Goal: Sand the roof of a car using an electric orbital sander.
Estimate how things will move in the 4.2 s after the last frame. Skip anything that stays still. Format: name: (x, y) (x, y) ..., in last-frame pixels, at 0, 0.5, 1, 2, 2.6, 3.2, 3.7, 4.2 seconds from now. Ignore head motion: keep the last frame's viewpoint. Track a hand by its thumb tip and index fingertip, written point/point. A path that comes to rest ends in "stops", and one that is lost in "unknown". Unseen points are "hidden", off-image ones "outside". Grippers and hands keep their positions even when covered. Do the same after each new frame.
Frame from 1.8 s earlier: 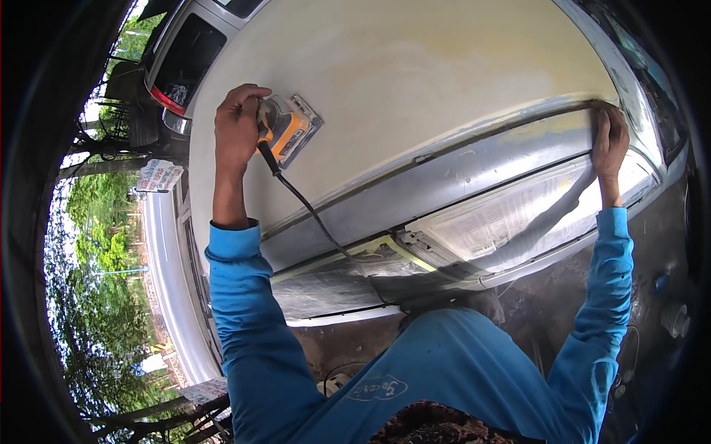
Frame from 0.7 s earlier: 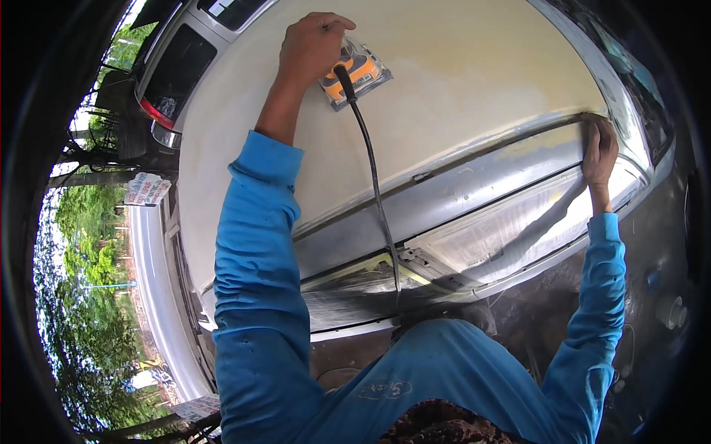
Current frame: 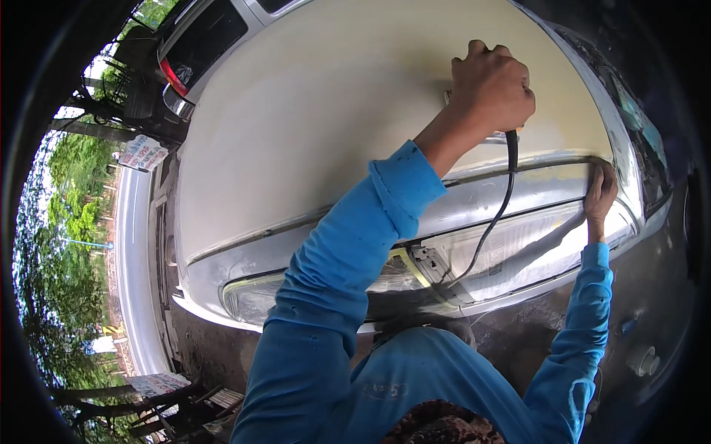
orange and gray electric orbital sander: (489, 111) (291, 150) (234, 180) (404, 104) (308, 122) (355, 132) (385, 136) (302, 152)
left hand: (509, 90)/(509, 89) (277, 116)/(284, 109) (212, 159)/(217, 149) (399, 64)/(402, 55) (293, 98)/(298, 86) (345, 117)/(355, 89) (376, 116)/(388, 82) (287, 137)/(290, 115)
right hand: (601, 167)/(594, 158) (550, 163)/(551, 136) (397, 89)/(412, 56) (410, 119)/(411, 52) (499, 123)/(477, 129) (556, 160)/(544, 174) unknown

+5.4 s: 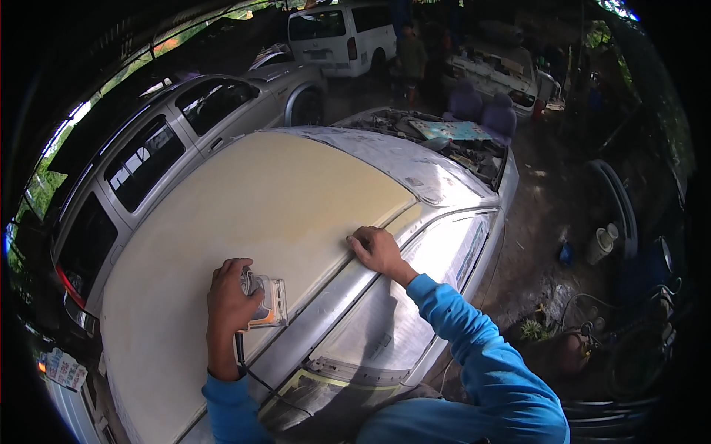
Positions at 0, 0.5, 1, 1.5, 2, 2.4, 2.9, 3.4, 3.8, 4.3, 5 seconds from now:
orange and gray electric orbital sander: (261, 301) (203, 346) (198, 359) (271, 299) (211, 345) (177, 393) (230, 335) (257, 305) (201, 369) (155, 428) (137, 381)
left hand: (254, 293)/(245, 264) (189, 340)/(178, 317) (184, 353)/(170, 333) (265, 288)/(257, 264) (203, 337)/(190, 317) (165, 383)/(150, 370) (222, 320)/(209, 301) (264, 275)/(254, 261) (185, 352)/(171, 339) (140, 417)/(127, 409) (124, 370)/(114, 363)
right hand: (352, 241)/(355, 241) (353, 240)/(357, 240) (352, 241)/(358, 242) (354, 238)/(358, 239) (347, 226)/(347, 210) (183, 291)/(159, 261) (267, 334)/(250, 318) (266, 276)/(255, 251) (267, 287)/(255, 274) (269, 288)/(260, 277) (258, 317)/(252, 297)

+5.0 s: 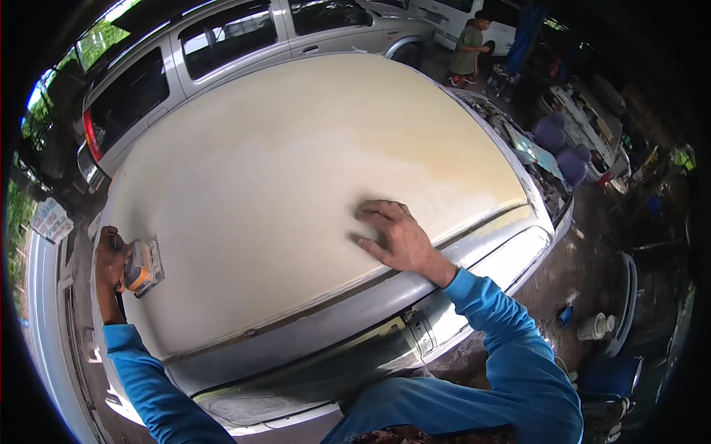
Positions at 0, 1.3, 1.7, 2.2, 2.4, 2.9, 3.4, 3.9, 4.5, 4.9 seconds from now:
orange and gray electric orbital sander: (139, 264) (184, 262) (303, 226) (251, 234) (194, 264) (144, 320) (199, 310) (145, 336) (182, 321) (278, 282)
left hand: (128, 246)/(117, 234) (170, 243)/(158, 221) (300, 204)/(291, 174) (246, 211)/(228, 186) (185, 241)/(165, 222) (132, 303)/(115, 296) (187, 290)/(161, 271) (128, 319)/(114, 308) (160, 299)/(144, 288) (265, 251)/(243, 235)
right hand: (363, 241)/(364, 217) (342, 236)/(347, 210) (347, 228)/(353, 205) (367, 226)/(367, 205) (369, 226)/(369, 207) (372, 227)/(368, 208) (239, 327)/(196, 271) (163, 347)/(137, 307) (197, 337)/(169, 289) (283, 297)/(257, 248)

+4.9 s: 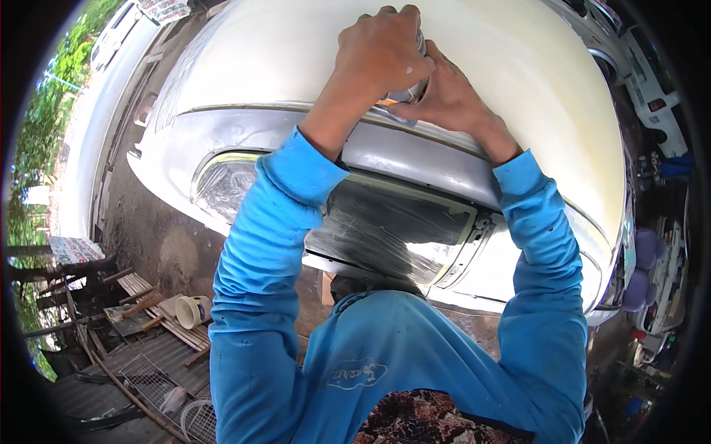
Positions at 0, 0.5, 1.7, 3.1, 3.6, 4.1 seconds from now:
orange and gray electric orbital sander: (404, 91) (508, 132) (283, 80) (605, 199) (598, 204) (611, 213)
left hand: (423, 50)/(410, 28) (540, 118)/(535, 83) (298, 55)/(297, 34) (630, 208)/(634, 194) (622, 200)/(618, 194) (634, 219)/(630, 211)
right hand: (395, 109)/(403, 58) (505, 151)/(511, 104) (294, 111)/(298, 67) (596, 215)/(612, 191) (613, 246)/(610, 243) (609, 249)/(606, 245)

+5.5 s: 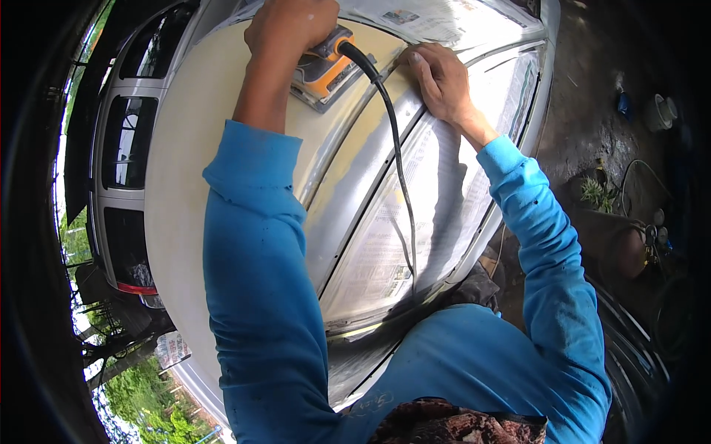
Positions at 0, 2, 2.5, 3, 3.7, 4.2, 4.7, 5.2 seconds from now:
orange and gray electric orbital sander: (324, 67) (316, 110) (335, 86) (308, 127) (319, 81) (274, 167) (285, 156) (274, 178)
left hand: (319, 9)/(314, 15) (299, 92)/(304, 89) (334, 51)/(336, 50) (295, 104)/(297, 101) (329, 44)/(328, 48) (262, 141)/(265, 136) (273, 136)/(274, 131) (261, 156)/(262, 153)

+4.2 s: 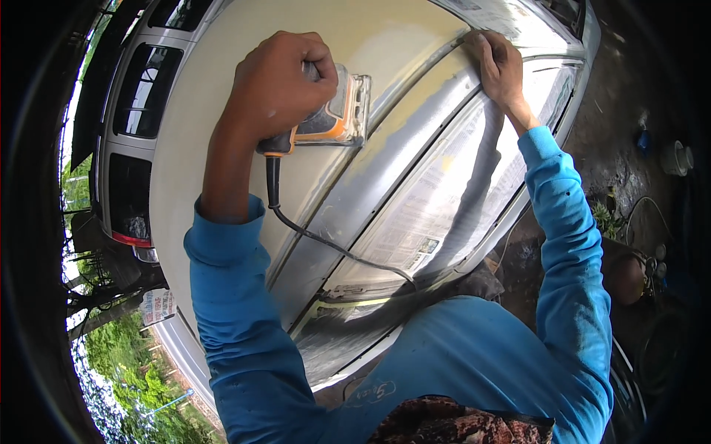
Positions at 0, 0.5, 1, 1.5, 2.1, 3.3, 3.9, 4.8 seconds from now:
orange and gray electric orbital sander: (327, 108) (341, 99) (325, 118) (309, 132) (278, 187) (225, 287) (262, 230) (226, 314)
left hand: (321, 79)/(324, 75) (333, 76)/(335, 73) (317, 93)/(319, 91) (295, 110)/(295, 107) (263, 168)/(264, 167) (211, 280)/(209, 279) (241, 201)/(243, 199) (200, 294)/(201, 292)
right hand: (477, 38)/(471, 33) (480, 38)/(472, 35) (476, 39)/(473, 34) (482, 37)/(473, 34) (484, 35)/(480, 28) (496, 30)/(487, 21) (432, 58)/(426, 31) (226, 317)/(179, 280)

